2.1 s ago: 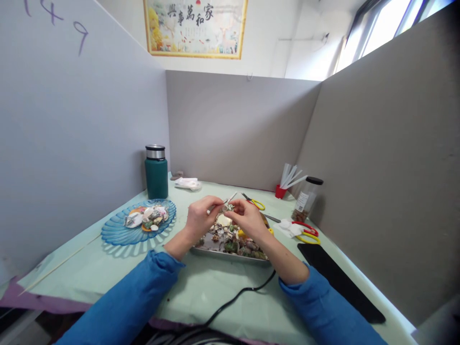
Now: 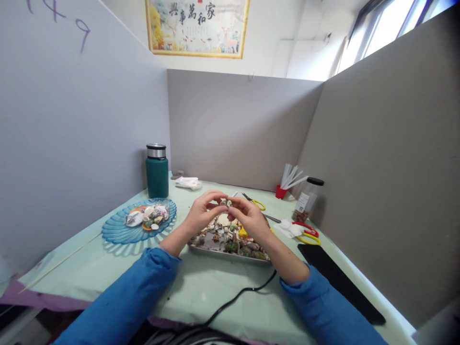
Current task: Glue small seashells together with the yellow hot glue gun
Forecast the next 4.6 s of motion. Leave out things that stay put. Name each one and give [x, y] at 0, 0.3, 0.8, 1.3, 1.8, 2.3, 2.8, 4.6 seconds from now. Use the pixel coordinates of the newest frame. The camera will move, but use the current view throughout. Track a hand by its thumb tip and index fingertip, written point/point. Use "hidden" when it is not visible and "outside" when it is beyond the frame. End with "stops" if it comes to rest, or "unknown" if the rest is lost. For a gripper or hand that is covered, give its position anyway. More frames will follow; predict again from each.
small greenish spiral shell: [229, 203] [229, 203] [229, 204] [231, 200] [229, 205] [225, 203] [218, 199] hidden
black and steel bottle lid: [156, 146] [156, 146] [156, 146] [156, 146] [156, 146] [156, 146] [156, 146] [158, 136]
left hand: [226, 208]/[228, 200] [226, 209]/[227, 200] [226, 209]/[226, 200] [226, 210]/[226, 192] [226, 207]/[224, 202] [223, 201]/[222, 198] [215, 198]/[217, 195] [166, 144]/[150, 128]
right hand: [229, 208]/[226, 200] [230, 209]/[226, 200] [231, 209]/[227, 200] [231, 205]/[228, 198] [230, 207]/[223, 203] [231, 205]/[225, 212] [237, 209]/[236, 217] [248, 215]/[246, 218]

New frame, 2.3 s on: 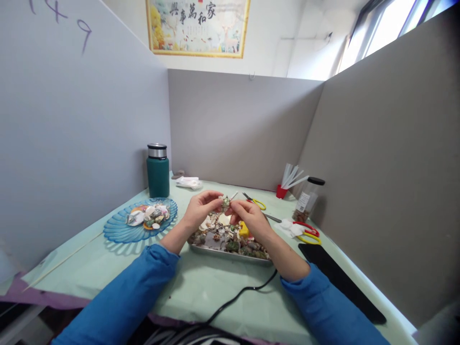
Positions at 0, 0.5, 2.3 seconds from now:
black and steel bottle lid: [157, 146] [157, 146] [159, 136]
left hand: [224, 201]/[223, 197] [216, 198]/[218, 195] [167, 144]/[151, 128]
right hand: [232, 204]/[226, 211] [237, 209]/[237, 217] [249, 214]/[247, 218]

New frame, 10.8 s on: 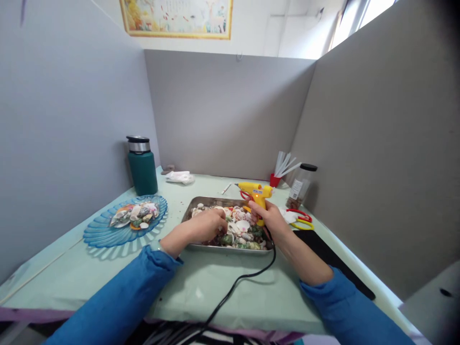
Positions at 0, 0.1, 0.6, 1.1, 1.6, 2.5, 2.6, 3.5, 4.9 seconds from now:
yellow hot glue gun: [257, 194] [258, 193] [258, 195] [257, 195] [257, 196] [257, 195] [256, 195] [243, 221] [239, 227]
white scallop shell: hidden hidden hidden hidden hidden [203, 214] [202, 212] [207, 204] [212, 204]
left hand: [217, 231]/[226, 234] [213, 226]/[220, 230] [203, 212]/[209, 211] [206, 216]/[212, 212] [201, 214]/[205, 211] [201, 208]/[202, 208] [201, 204]/[204, 205] [207, 200]/[211, 193] [216, 209]/[216, 200]
right hand: [251, 202]/[250, 203] [252, 202]/[251, 203] [251, 202]/[251, 204] [249, 204]/[251, 207] [249, 204]/[249, 205] [249, 205]/[249, 206] [249, 204]/[248, 205] [247, 228]/[247, 216] [235, 222]/[230, 218]

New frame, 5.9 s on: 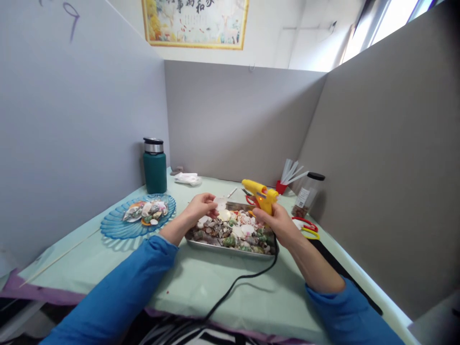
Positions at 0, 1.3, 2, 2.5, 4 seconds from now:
yellow hot glue gun: [263, 196] [248, 209] stops
right hand: [253, 208]/[251, 203] [239, 218]/[242, 223] [239, 218]/[239, 218] stops

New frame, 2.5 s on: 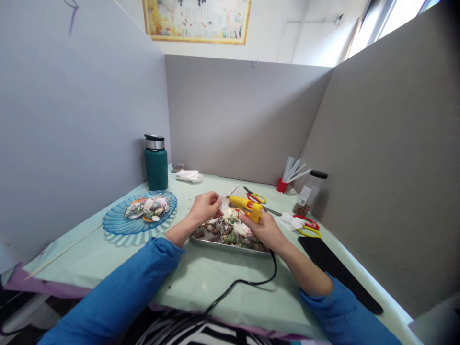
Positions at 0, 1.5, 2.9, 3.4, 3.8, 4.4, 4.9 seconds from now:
yellow hot glue gun: [249, 207] [248, 208] [250, 207] [249, 209] [249, 216] [241, 221] [241, 221]
right hand: [241, 216]/[241, 216] [241, 217]/[241, 216] [241, 216]/[244, 219] [242, 217]/[243, 220] [247, 224]/[252, 218] [246, 223]/[248, 222] [242, 235]/[243, 239]

